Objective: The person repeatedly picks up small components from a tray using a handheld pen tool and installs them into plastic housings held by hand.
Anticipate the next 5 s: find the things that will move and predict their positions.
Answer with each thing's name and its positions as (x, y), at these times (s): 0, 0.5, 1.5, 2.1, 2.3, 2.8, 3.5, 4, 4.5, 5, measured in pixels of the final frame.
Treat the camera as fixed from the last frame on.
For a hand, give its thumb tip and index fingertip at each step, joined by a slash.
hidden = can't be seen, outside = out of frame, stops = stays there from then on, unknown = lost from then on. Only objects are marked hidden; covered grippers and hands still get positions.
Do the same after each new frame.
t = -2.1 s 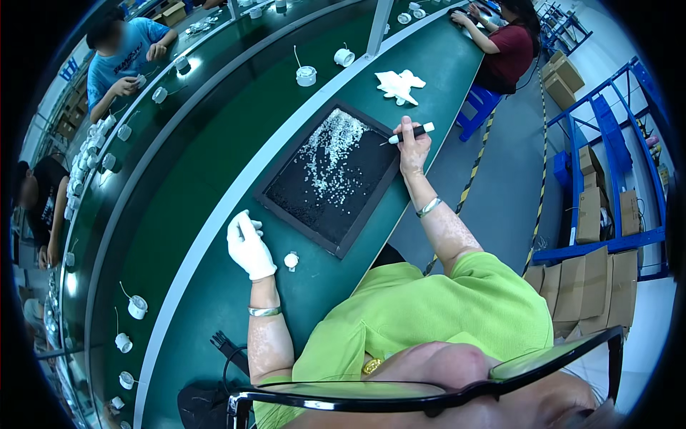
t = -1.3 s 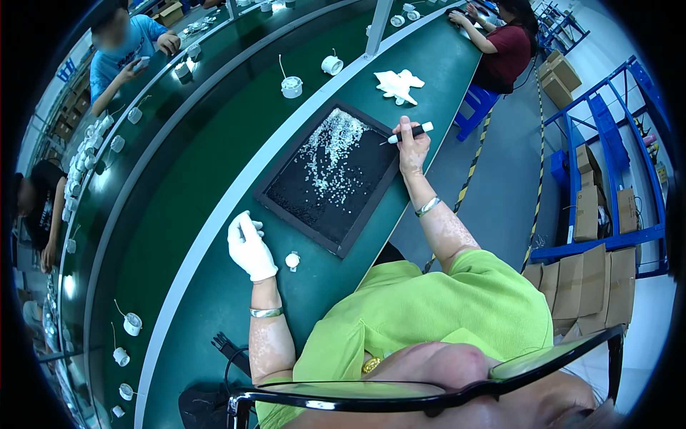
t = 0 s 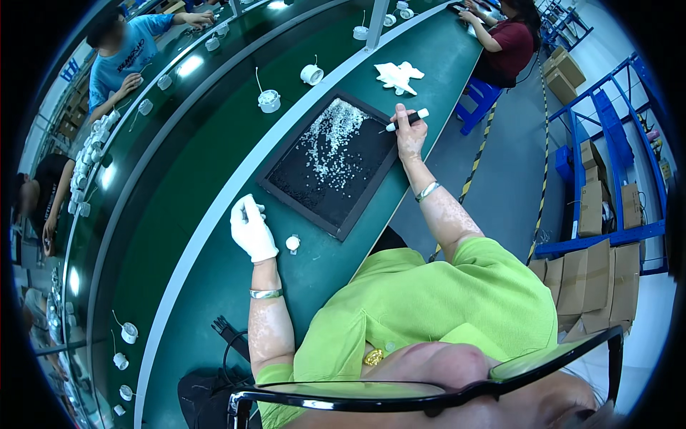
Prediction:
black and white pen tool: (407, 120) (408, 121) (413, 128) (397, 127) (349, 158) (321, 179) (301, 193) (299, 202) (297, 233) (299, 209)
round white wired housing: (269, 102) (269, 102) (237, 134) (258, 220) (282, 242) (282, 244) (282, 242) (280, 242) (281, 246) (279, 238)
left hand: (250, 199)/(253, 198) (251, 200)/(254, 200) (258, 137)/(225, 130) (291, 214)/(257, 201) (311, 239)/(281, 225) (316, 242)/(287, 227) (316, 241)/(287, 227) (308, 237)/(289, 227) (307, 245)/(292, 231) (302, 239)/(274, 225)
right hand: (399, 106)/(396, 120) (398, 107)/(397, 120) (410, 114)/(405, 124) (414, 106)/(387, 122) (362, 125)/(342, 155) (328, 144)/(313, 179) (297, 158)/(296, 187) (293, 171)/(296, 200) (274, 238)/(288, 241) (290, 200)/(297, 217)

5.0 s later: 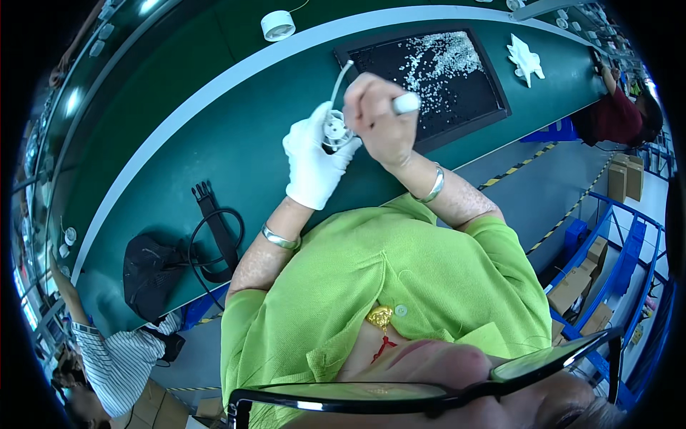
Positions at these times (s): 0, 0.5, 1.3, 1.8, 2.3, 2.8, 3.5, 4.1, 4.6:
black and white pen tool: (384, 110) (522, 88) (498, 82) (490, 76) (489, 78) (483, 75) (488, 75) (389, 88) (376, 93)
round white wired housing: (338, 129) (231, 131) (104, 159) stops
round white wired housing: outside outside outside (310, 64) (308, 109) (313, 104) (353, 118) (353, 122) (350, 123)
left hand: (348, 138)/(326, 107) (174, 60)/(150, 75) (391, 0)/outside (336, 74)/(300, 51) (320, 121)/(290, 92) (319, 118)/(292, 90) (361, 138)/(348, 104) stops
right hand: (382, 94)/(372, 116) (526, 76)/(513, 76) (488, 65)/(482, 73) (477, 65)/(475, 69) (476, 65)/(472, 74) (468, 65)/(466, 70) (518, 67)/(479, 67) (406, 56)/(381, 87) (379, 63)/(366, 95)

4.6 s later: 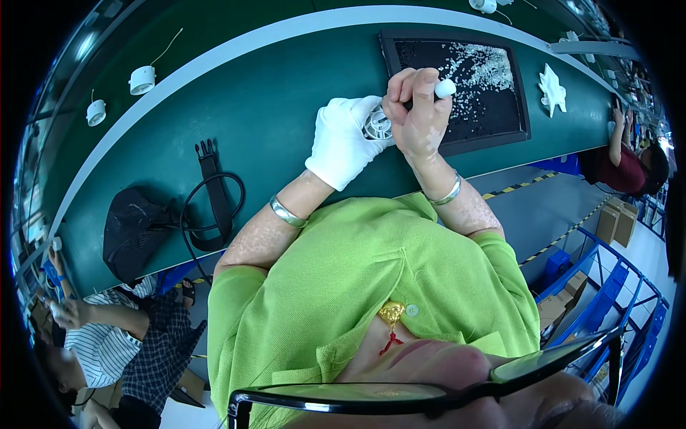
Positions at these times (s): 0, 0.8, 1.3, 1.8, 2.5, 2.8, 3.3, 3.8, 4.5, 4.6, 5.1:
black and white pen tool: (418, 100) (399, 117) (548, 125) (520, 106) (508, 103) (516, 105) (518, 105) (519, 109) (517, 102) (514, 97) (453, 73)
round white wired housing: (378, 123) (375, 130) outside (175, 48) stops
round white wired housing: hidden hidden hidden hidden hidden hidden outside outside (396, 83) (391, 98) (396, 94)
left hand: (387, 137)/(380, 105) (382, 137)/(377, 122) outside (357, 33)/(321, 7) (353, 41)/(325, 21) unknown
right hand: (431, 69)/(405, 98) (370, 98)/(383, 115) (570, 124)/(539, 110) (513, 87)/(505, 89) (498, 84)/(497, 88) (511, 86)/(502, 92) (514, 87)/(504, 92) (526, 95)/(511, 96) (532, 95)/(513, 93) (530, 91)/(511, 89) (486, 58)/(452, 66)

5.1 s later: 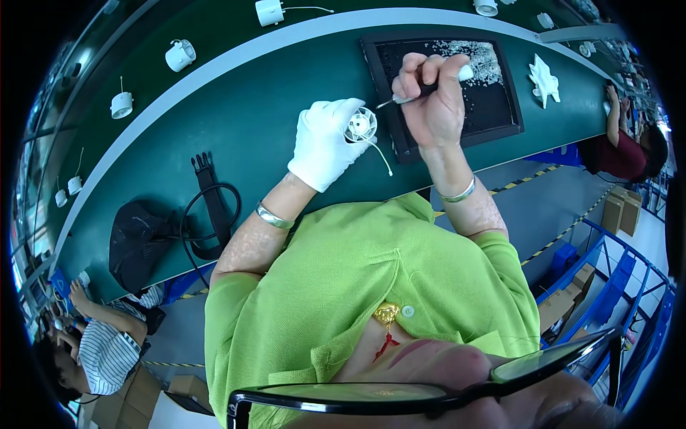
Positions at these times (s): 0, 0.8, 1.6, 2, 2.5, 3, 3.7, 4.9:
black and white pen tool: (431, 87) (382, 109) (489, 97) (541, 135) (521, 97) (515, 94) (521, 108) (523, 114)
round white wired housing: (360, 124) (355, 124) (390, 86) outside outside stops
left hand: (369, 141)/(362, 107) (360, 133)/(358, 115) (373, 104)/(343, 64) outside (346, 26)/(310, 0) unknown
right hand: (472, 62)/(430, 77) (365, 99)/(364, 112) (524, 92)/(468, 85) (549, 120)/(533, 120) (516, 80)/(508, 83) (507, 75)/(501, 81) (519, 88)/(507, 104) (535, 103)/(517, 105)

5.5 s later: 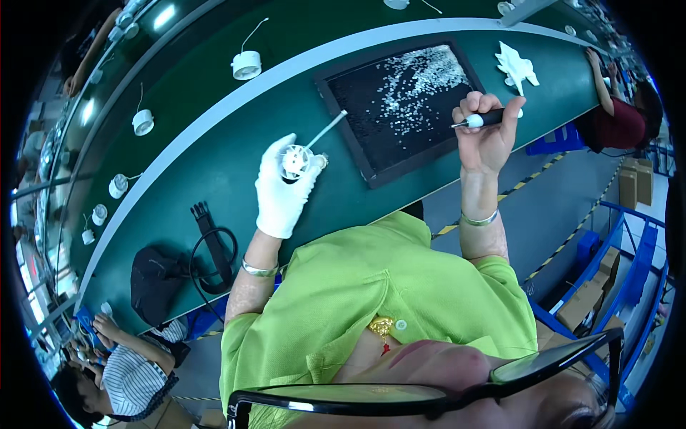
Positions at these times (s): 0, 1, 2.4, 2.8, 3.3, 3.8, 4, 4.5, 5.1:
black and white pen tool: (491, 118) (351, 123) (448, 93) (484, 89) (477, 87) (480, 88) (491, 100) (478, 95) (374, 81)
round white wired housing: (296, 162) (325, 156) (278, 96) (230, 93) (176, 93) stops
round white wired housing: (397, 3) (397, 3) (397, 3) (397, 3) (313, 15) (305, 15) (341, 44) (339, 123) (336, 118)
left hand: (318, 170)/(295, 138) (344, 163)/(328, 137) (302, 95)/(270, 76) (256, 28)/(224, 18) (312, 28)/(280, 12) (301, 28)/(268, 17) (325, 74)/(291, 48) (340, 150)/(326, 119) (351, 141)/(339, 109)
right hand: (526, 103)/(487, 112) (358, 92)/(344, 123) (481, 77)/(430, 87) (476, 74)/(470, 81) (465, 72)/(461, 79) (470, 70)/(467, 80) (485, 80)/(475, 94) (465, 78)/(462, 92) (399, 54)/(371, 81)

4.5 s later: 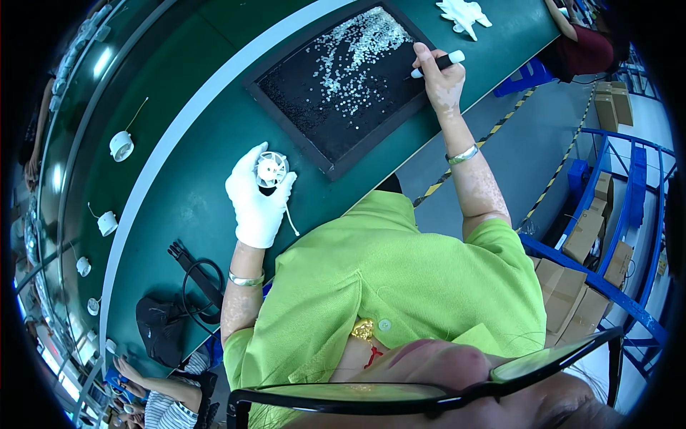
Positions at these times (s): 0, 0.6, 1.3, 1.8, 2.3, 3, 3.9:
black and white pen tool: (437, 64) (299, 94) (287, 117) (275, 152) (317, 82) (430, 45) (429, 51)
round white wired housing: (270, 168) (272, 155) (265, 158) (264, 168) (246, 140) (140, 106) (140, 106)
left hand: (290, 178)/(263, 149) (300, 162)/(273, 133) (296, 158)/(271, 133) (287, 162)/(274, 148) (275, 136)/(243, 119) outside outside
right hand: (417, 47)/(417, 64) (320, 49)/(296, 95) (291, 79)/(283, 113) (242, 162)/(263, 161) (326, 55)/(291, 92) (418, 32)/(414, 39) (413, 39)/(410, 42)

